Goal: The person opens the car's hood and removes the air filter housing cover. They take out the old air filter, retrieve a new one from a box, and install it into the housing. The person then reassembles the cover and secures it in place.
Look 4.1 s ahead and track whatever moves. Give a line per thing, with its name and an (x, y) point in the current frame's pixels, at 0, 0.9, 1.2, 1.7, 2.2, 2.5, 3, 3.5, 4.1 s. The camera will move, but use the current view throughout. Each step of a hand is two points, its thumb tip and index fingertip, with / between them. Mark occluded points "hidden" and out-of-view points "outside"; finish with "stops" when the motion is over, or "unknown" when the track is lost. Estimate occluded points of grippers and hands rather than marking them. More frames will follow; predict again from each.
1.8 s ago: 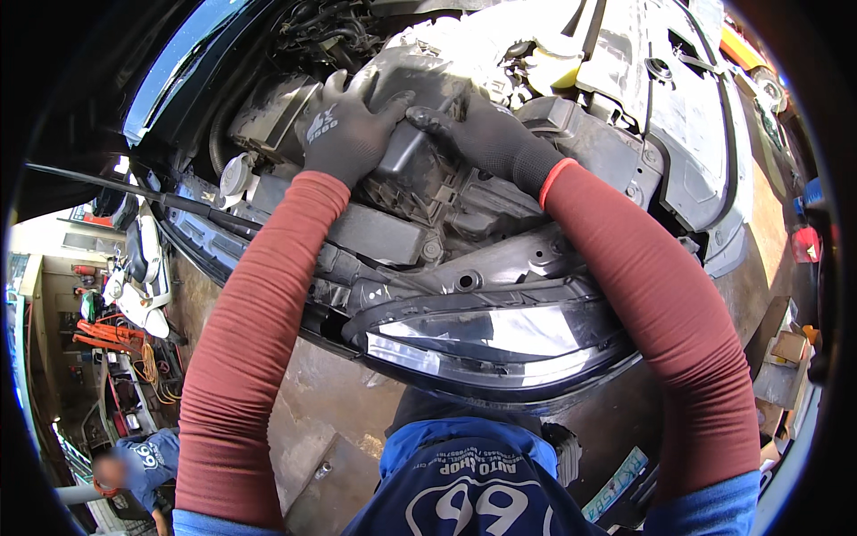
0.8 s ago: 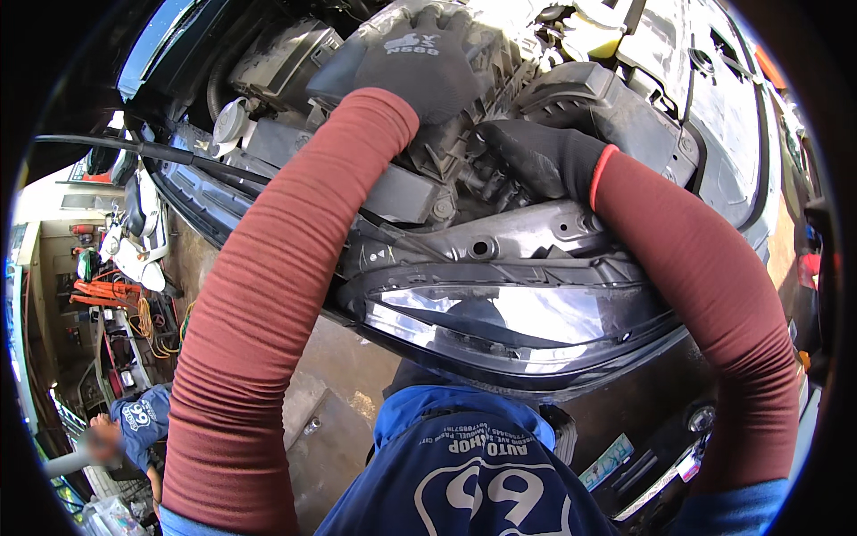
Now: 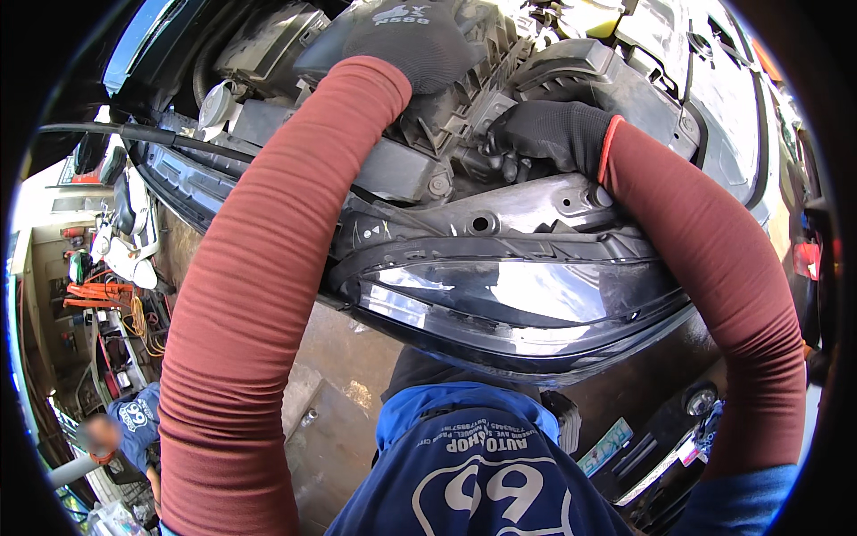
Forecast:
black plastic air filter housing cover: (418, 64) (411, 67) (419, 50) (423, 49) (424, 56) (426, 57) (419, 49) stops
left hand: (484, 46)/outside (475, 49)/(447, 11) (472, 25)/outside (379, 0)/(344, 9) (391, 13)/(337, 30) (396, 16)/(340, 34) outside/(342, 26) (368, 4)/(335, 27) (372, 3)/(341, 25)
right hand: (487, 153)/(489, 166) (480, 147)/(474, 140) (466, 138)/(469, 145) (480, 84)/(476, 79) (456, 23)/(467, 64) (460, 38)/(467, 59) (450, 24)/(471, 80) (439, 33)/(466, 91) (424, 58)/(470, 107)

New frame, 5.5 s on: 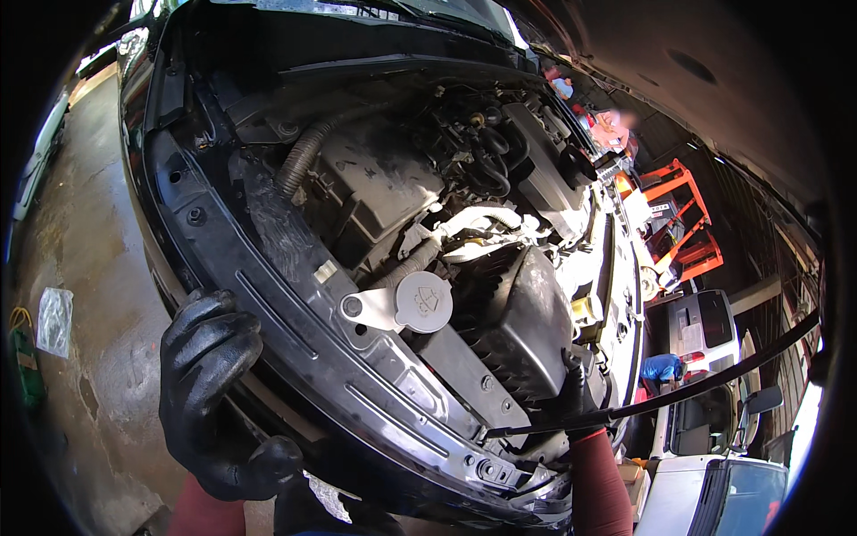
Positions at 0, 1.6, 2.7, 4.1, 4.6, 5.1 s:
black plastic air filter housing cover: (529, 319) (567, 276) (567, 277) (554, 279) (564, 301) (566, 298)
left hand: (294, 445)/(248, 336) (381, 357)/(386, 281) (495, 252)/(585, 238) (488, 270)/(555, 219) (515, 315)/(583, 257) (507, 296)/(552, 233)
right hand: (568, 350)/(534, 352) (632, 326)/(599, 309) (620, 304)/(586, 289) (606, 300)/(568, 314) (623, 307)/(587, 310) (634, 320)/(606, 310)

